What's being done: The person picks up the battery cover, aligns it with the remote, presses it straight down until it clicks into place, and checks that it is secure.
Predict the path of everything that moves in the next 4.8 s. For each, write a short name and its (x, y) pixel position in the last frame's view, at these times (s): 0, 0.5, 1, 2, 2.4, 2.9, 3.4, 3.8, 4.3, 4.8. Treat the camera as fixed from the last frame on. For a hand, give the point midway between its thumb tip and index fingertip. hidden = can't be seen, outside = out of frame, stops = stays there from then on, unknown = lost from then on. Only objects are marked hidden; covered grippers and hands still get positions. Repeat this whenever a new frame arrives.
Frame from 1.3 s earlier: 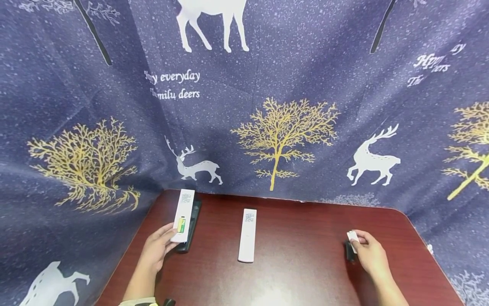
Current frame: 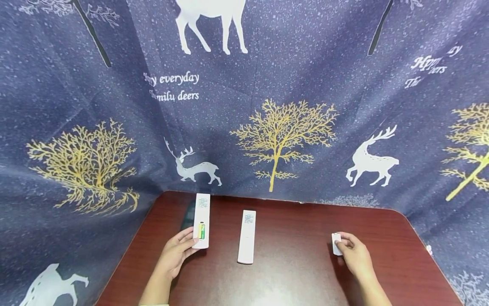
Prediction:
white remote control: (202, 221) (206, 223) (213, 224) (224, 224) (231, 224) (237, 227) (242, 227) (246, 227) (250, 227) (254, 228)
white battery cover: (337, 244) (331, 243) (322, 243) (312, 241) (307, 240) (301, 241) (295, 240) (291, 239) (285, 239) (279, 238)
left hand: (195, 234) (201, 237) (209, 238) (219, 238) (225, 239) (232, 241) (236, 240) (239, 240) (245, 241) (248, 242)
right hand: (337, 239) (331, 238) (323, 236) (312, 234) (307, 234) (301, 234) (296, 234) (291, 234) (286, 234) (281, 234)

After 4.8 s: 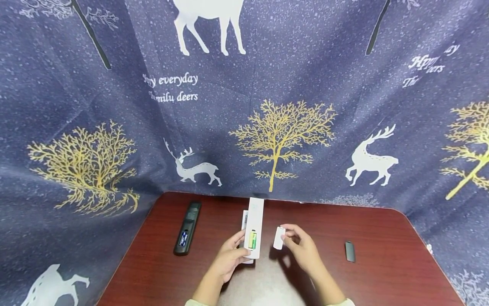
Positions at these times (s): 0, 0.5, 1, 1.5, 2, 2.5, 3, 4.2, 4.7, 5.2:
white remote control: (254, 228) (258, 229) (260, 229) (261, 230) (261, 230) (262, 230) (262, 231) stops
white battery cover: (279, 238) (271, 237) (265, 238) (260, 241) (260, 242) (260, 243) (261, 243) (260, 247) stops
right hand: (281, 233) (273, 234) (267, 234) (262, 237) (261, 237) (262, 237) (268, 229) (266, 231) stops

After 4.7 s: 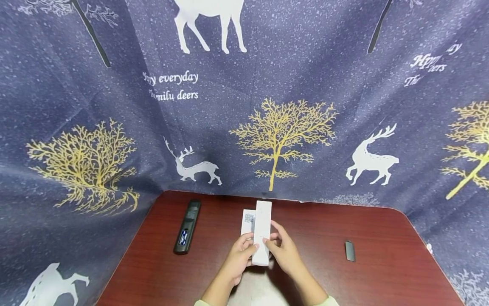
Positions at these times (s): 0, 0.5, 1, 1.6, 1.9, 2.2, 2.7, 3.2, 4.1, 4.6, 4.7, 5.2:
right hand: (267, 231) (265, 232) (265, 232) (266, 232) (267, 232) (268, 231) (271, 231) (270, 232) (270, 237) stops

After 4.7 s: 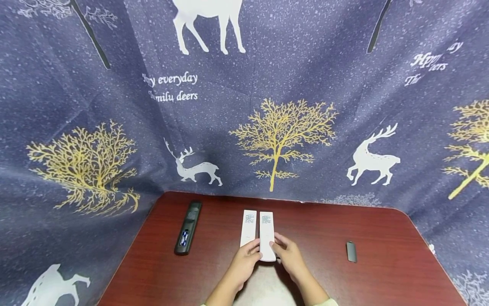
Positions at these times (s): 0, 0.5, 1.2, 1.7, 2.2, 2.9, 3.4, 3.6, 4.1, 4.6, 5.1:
left hand: (261, 248) (262, 248) (266, 252) (268, 255) (269, 255) (267, 255) (264, 251) (262, 249) (260, 245) (254, 239) (248, 235)
right hand: (271, 240) (271, 242) (270, 243) (270, 244) (270, 245) (270, 244) (271, 241) (272, 241) (272, 239) (276, 237) (281, 236)

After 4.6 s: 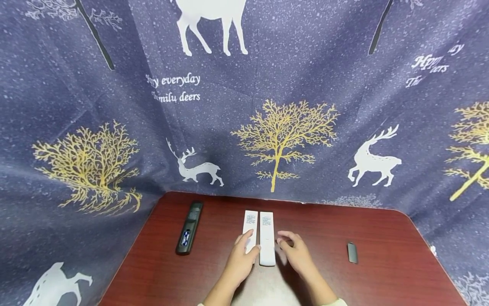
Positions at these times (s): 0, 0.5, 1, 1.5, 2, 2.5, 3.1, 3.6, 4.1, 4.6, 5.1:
left hand: (255, 239) (249, 236) (244, 234) (238, 233) (231, 232) (225, 231) (218, 231) (209, 234) (198, 235) (190, 236) (184, 238)
right hand: (277, 238) (282, 236) (289, 235) (295, 234) (300, 235) (307, 234) (312, 236) (317, 238) (324, 239) (334, 241) (341, 242)

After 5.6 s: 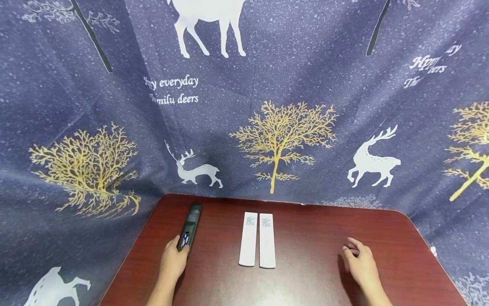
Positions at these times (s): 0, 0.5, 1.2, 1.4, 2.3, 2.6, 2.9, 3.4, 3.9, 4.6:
right hand: (348, 244) (356, 247) stops

